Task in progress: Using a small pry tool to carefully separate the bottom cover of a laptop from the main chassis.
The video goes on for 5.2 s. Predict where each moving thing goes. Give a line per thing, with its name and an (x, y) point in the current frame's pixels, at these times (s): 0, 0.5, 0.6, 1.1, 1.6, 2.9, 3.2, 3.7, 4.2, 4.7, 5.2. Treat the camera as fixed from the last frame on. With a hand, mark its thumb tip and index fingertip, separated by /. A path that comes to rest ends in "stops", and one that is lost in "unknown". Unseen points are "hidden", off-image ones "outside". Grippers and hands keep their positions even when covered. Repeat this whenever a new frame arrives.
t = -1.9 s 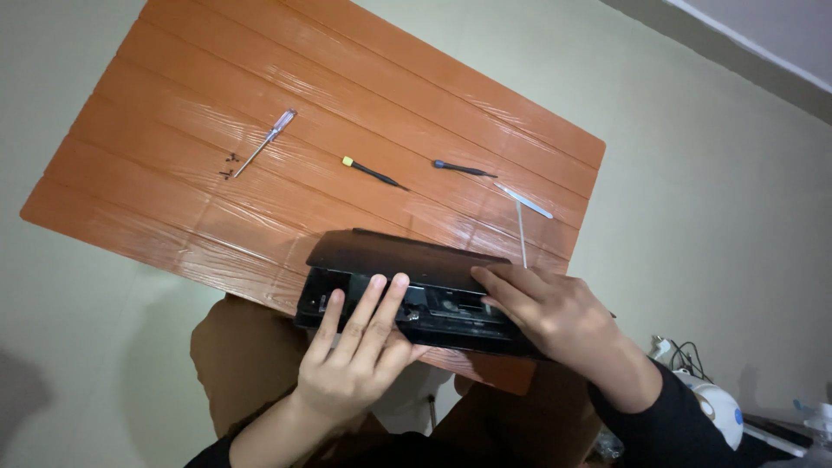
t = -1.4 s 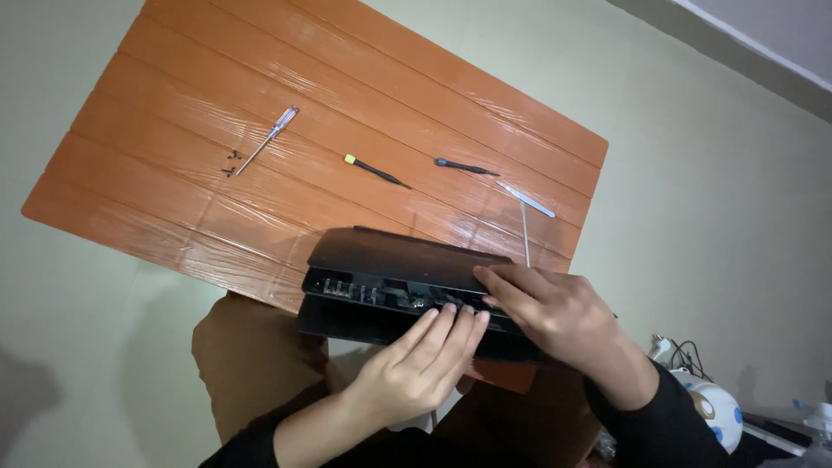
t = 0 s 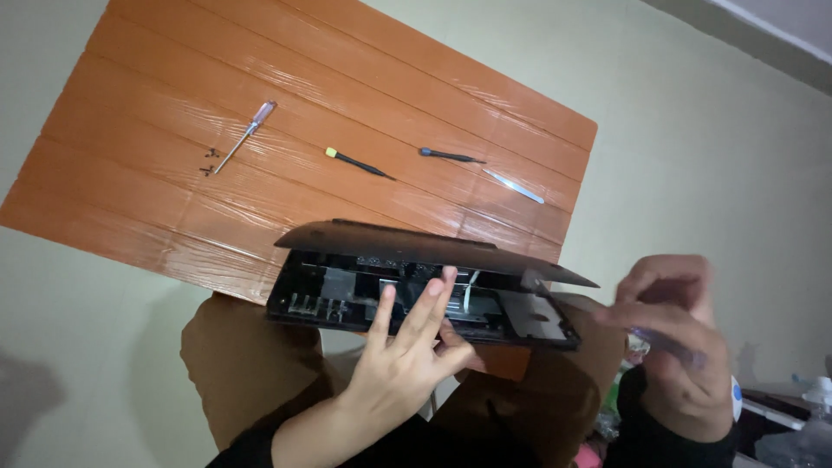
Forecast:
small screwdriver with clear purple handle: (657, 339) (538, 293) (536, 292) (531, 294) (525, 286) (518, 283) (517, 291) (499, 293) (524, 306) (499, 298) (504, 304)
right hand: (650, 341)/(612, 321) (552, 272)/(550, 259) (545, 275)/(544, 263) (535, 280)/(533, 265) (530, 275)/(527, 260) (516, 272)/(515, 254) (520, 287)/(538, 272) (518, 285)/(508, 277) (553, 310)/(548, 295) (532, 329)/(519, 301) (548, 331)/(522, 302)

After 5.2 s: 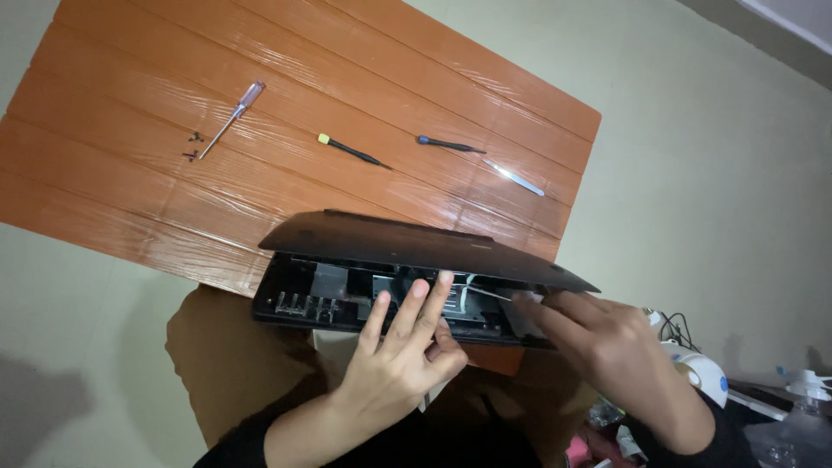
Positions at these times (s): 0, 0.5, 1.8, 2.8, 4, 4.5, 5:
small screwdriver with clear purple handle: (501, 298) (499, 297) (507, 287) (644, 279) (484, 194) stops
black precision screwdriver with blue cap: (450, 144) (450, 144) (450, 144) (450, 144) (450, 144) (454, 126) (574, 249)
right hand: (545, 325)/(519, 296) (545, 322)/(521, 287) (555, 316)/(533, 281) (652, 280)/(655, 249) (506, 164)/(508, 153) (469, 138)/(465, 127) (571, 286)/(619, 201)

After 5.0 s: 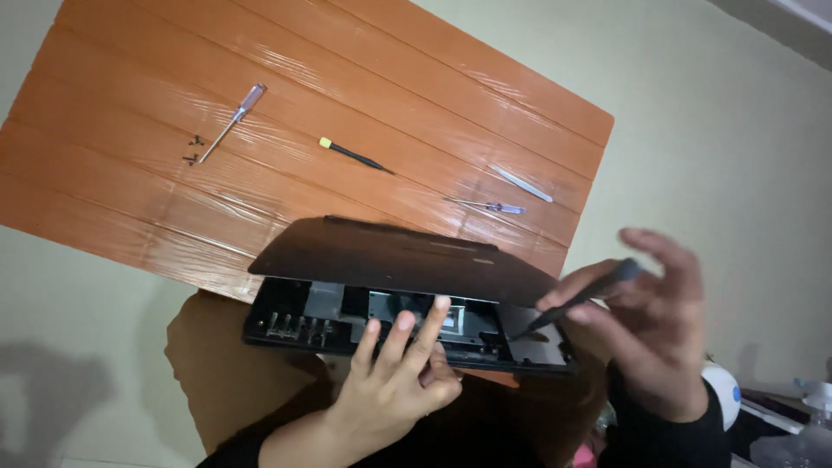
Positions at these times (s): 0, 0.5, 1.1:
black precision screwdriver with blue cap: (577, 298) (529, 315) (520, 312)
right hand: (574, 312)/(629, 229) (529, 335)/(556, 286) (523, 331)/(548, 281)

